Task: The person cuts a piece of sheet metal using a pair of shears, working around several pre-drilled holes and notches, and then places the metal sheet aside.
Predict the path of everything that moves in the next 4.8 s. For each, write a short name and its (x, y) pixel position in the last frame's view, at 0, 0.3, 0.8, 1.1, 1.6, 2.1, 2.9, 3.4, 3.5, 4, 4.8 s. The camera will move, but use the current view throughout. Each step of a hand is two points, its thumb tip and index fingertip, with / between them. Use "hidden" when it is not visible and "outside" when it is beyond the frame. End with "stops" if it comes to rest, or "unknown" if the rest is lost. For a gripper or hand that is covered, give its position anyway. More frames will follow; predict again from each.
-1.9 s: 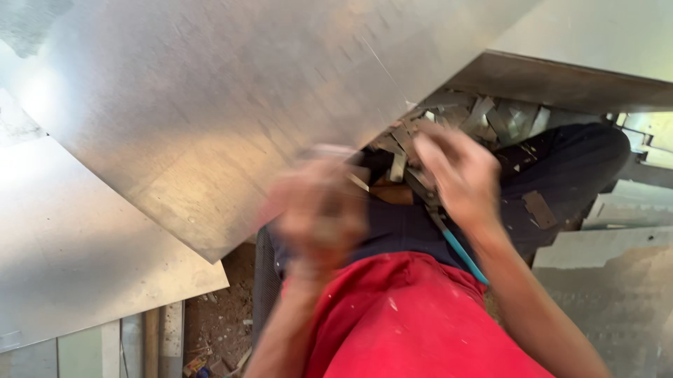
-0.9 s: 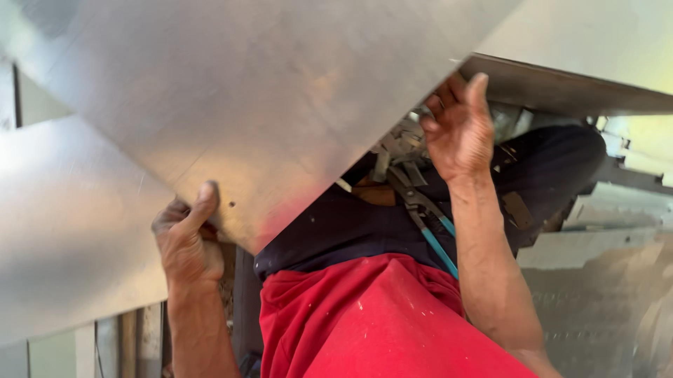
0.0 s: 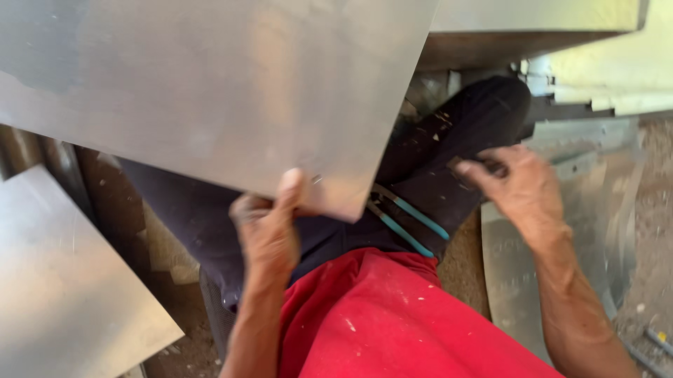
teal-handled metal shears: (391, 210) (391, 210) (391, 210) (391, 210) (391, 210) (391, 210) (480, 234) (473, 202) (469, 204) (413, 244) (242, 248)
large metal sheet with grey patch: (200, 68) (232, 60) (242, 51) (222, 37) (211, 46) (214, 48) (345, 47) (363, 51) (365, 53) (230, 93) (175, 124)
small brown metal template: (468, 170) (459, 130) (445, 99) (438, 83) (443, 67) (432, 157) stops
left hand: (293, 171)/(295, 180) (361, 159)/(367, 169) (366, 156)/(360, 148) (355, 155)/(361, 162) (358, 162)/(363, 173) (326, 161)/(303, 146) (444, 145)/(443, 146) (449, 146)/(449, 148) (451, 146)/(451, 148) (275, 165)/(267, 163) (213, 224)/(217, 224)
right hand: (463, 172)/(480, 155) (451, 142)/(459, 128) (414, 177)/(404, 163) (450, 85)/(446, 65) (456, 61)/(451, 57) (410, 220)/(419, 195) (455, 299)/(440, 282) (448, 273)/(434, 250) (443, 269)/(432, 255) (433, 277)/(420, 263) (336, 270)/(311, 248)

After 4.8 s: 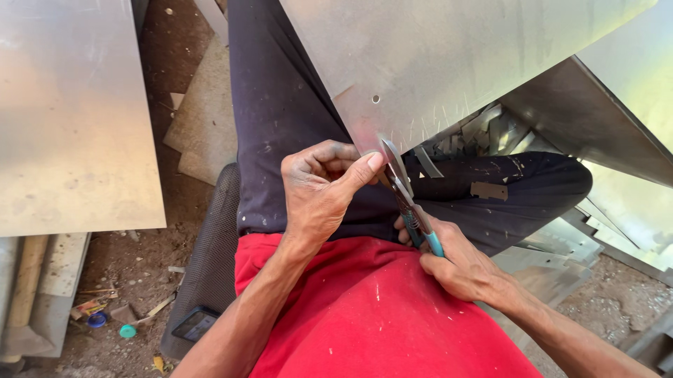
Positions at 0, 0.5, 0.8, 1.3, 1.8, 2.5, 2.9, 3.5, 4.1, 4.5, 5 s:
teal-handled metal shears: (407, 202) (436, 198) (472, 197) (475, 212) (477, 212) (422, 169) (538, 238) (584, 265) (568, 255) (552, 243) (546, 206)
large metal sheet with grey patch: (431, 42) (452, 37) (473, 30) (478, 27) (459, 33) (423, 43) (472, 41) (597, 90) (564, 94) (514, 62) (438, 43)
left hand: (375, 158)/(372, 160) (405, 178)/(397, 181) (442, 195)/(431, 197) (396, 156)/(387, 132) (397, 153)/(399, 166) (337, 151)/(340, 148) (464, 167)/(462, 160) (590, 211)/(574, 207) (561, 217)/(555, 214) (492, 186)/(482, 173) (470, 165)/(461, 150)
right hand: (430, 262)/(405, 228) (445, 250)/(438, 237) (466, 247)/(459, 238) (484, 260)/(470, 230) (502, 252)/(475, 221) (456, 197)/(452, 187) (510, 296)/(477, 270) (498, 305)/(487, 259) (485, 291)/(477, 274) (518, 281)/(517, 274) (535, 264)/(512, 234)

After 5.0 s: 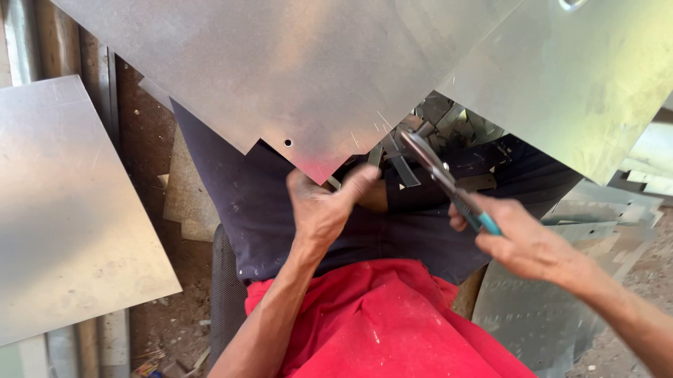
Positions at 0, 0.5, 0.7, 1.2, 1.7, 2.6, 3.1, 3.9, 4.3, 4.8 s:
teal-handled metal shears: (447, 184) (452, 159) (460, 159) (412, 206) (436, 168) (406, 213) (414, 182) (427, 223) (441, 250) (429, 237)
large metal sheet with grey patch: (284, 53) (265, 57) (267, 58) (271, 56) (270, 61) (280, 62) (276, 72) (288, 53) (278, 22) outside
left hand: (365, 160)/(359, 147) (352, 149)/(358, 133) (352, 148)/(354, 132) (357, 148)/(354, 136) (344, 155)/(344, 148) (348, 157)/(347, 157) (340, 164)/(338, 167) (407, 173)/(385, 162) (419, 141)/(403, 136) (297, 99)/(304, 129)
right hand: (484, 241)/(457, 213) (488, 202)/(486, 193) (509, 198)/(509, 197) (421, 272)/(399, 243) (462, 215)/(447, 200) (417, 281)/(396, 249) (436, 231)/(430, 223) (451, 267)/(450, 261) (470, 296)/(477, 289) (437, 274)/(431, 258)

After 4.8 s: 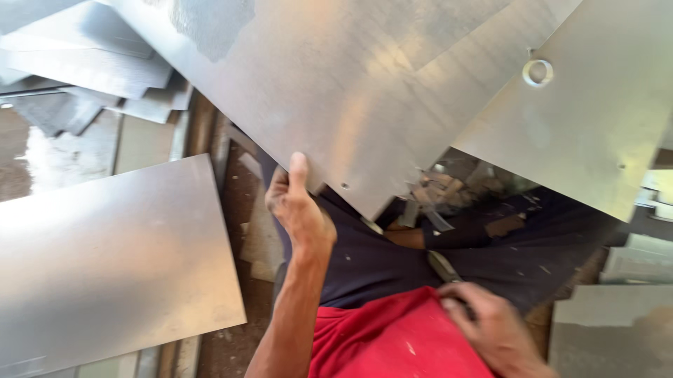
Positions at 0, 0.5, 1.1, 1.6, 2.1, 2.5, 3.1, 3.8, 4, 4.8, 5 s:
teal-handled metal shears: (447, 275) (441, 318) stops
large metal sheet with grey patch: (336, 68) (457, 65) (619, 27) outside outside outside hidden hidden hidden hidden hidden
large metal sheet with embossed ring: (578, 100) (578, 100) (578, 100) (578, 100) (578, 100) (464, 7) (490, 92) (502, 101) (515, 108) (514, 123) (507, 141)
small brown metal template: (505, 226) (505, 226) (505, 226) (505, 226) (505, 226) (505, 226) (478, 232) (608, 285) (596, 286) (558, 289) (550, 290)
left hand: (306, 156)/(312, 176) (257, 147)/(204, 109) (265, 125)/(263, 119) (469, 223)/(437, 240) outside (379, 131)/(391, 149) (500, 232)/(482, 246) (522, 212)/(587, 210) (533, 221)/(593, 215) (531, 227)/(597, 222) (534, 240)/(592, 234)
right hand: (450, 307)/(444, 293) (484, 234)/(458, 208) outside/(669, 221) outside outside (633, 256)/(593, 236) (493, 250)/(501, 230) (631, 261)/(644, 255) (574, 262)/(584, 259) (597, 284)/(607, 276) (569, 287)/(578, 277)

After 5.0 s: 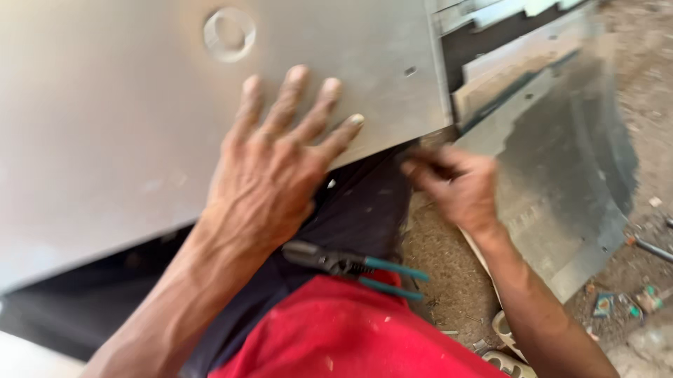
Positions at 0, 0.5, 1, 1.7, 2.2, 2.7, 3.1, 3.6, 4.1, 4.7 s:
teal-handled metal shears: (349, 267) (381, 257) (334, 236) (309, 209) (387, 218) (398, 224) (401, 212) (392, 185) (419, 210) (402, 192)
large metal sheet with embossed ring: (189, 94) (181, 169) (122, 250) (103, 262) (167, 178) (208, 170) (206, 166) (196, 161) (165, 174) (186, 120)
small brown metal template: (426, 158) (415, 156) (405, 155) stops
left hand: (318, 166)/(355, 120) (297, 195)/(303, 180) (240, 292)/(235, 279) (199, 300)/(203, 292) (308, 187)/(319, 185) (333, 189)/(332, 186) (348, 199)/(350, 194) (342, 207)/(345, 202) (322, 146)/(337, 135) (350, 141)/(346, 132)
right hand: (415, 161)/(418, 143) (425, 272)/(410, 244) (402, 258)/(367, 239) (373, 216)/(372, 207) (397, 293)/(372, 265) (401, 280)/(389, 267) (403, 267)/(388, 259) (386, 234)/(375, 221) (428, 256)/(425, 250) (398, 265)/(371, 235)

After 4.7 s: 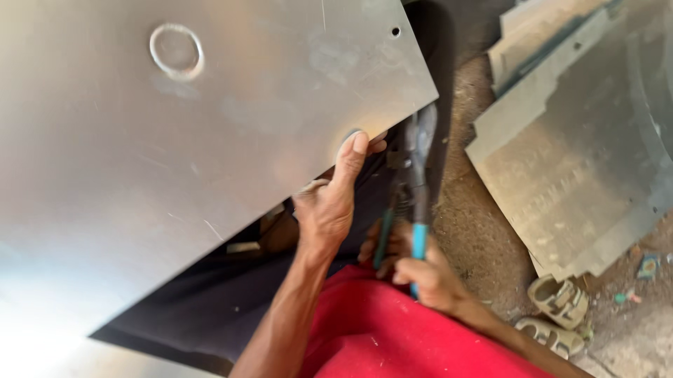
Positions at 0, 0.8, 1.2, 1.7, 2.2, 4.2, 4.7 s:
teal-handled metal shears: (410, 194) (398, 187) (423, 231) (353, 220) (344, 224) (403, 210) (376, 199)
large metal sheet with embossed ring: (179, 110) (196, 120) (143, 194) (139, 230) (139, 230) (167, 178) (167, 186)
left hand: (359, 143)/(356, 132) (373, 145)/(371, 132) (278, 240)/(276, 231) (236, 281)/(217, 261) (234, 287)/(220, 265) (208, 255)/(207, 244) (246, 212)/(264, 198)
right hand: (399, 272)/(373, 237) (385, 262)/(372, 255) (453, 273)/(426, 247) (405, 250)/(383, 234) (377, 248)/(382, 236) (423, 271)/(418, 267) (420, 255)/(402, 234)

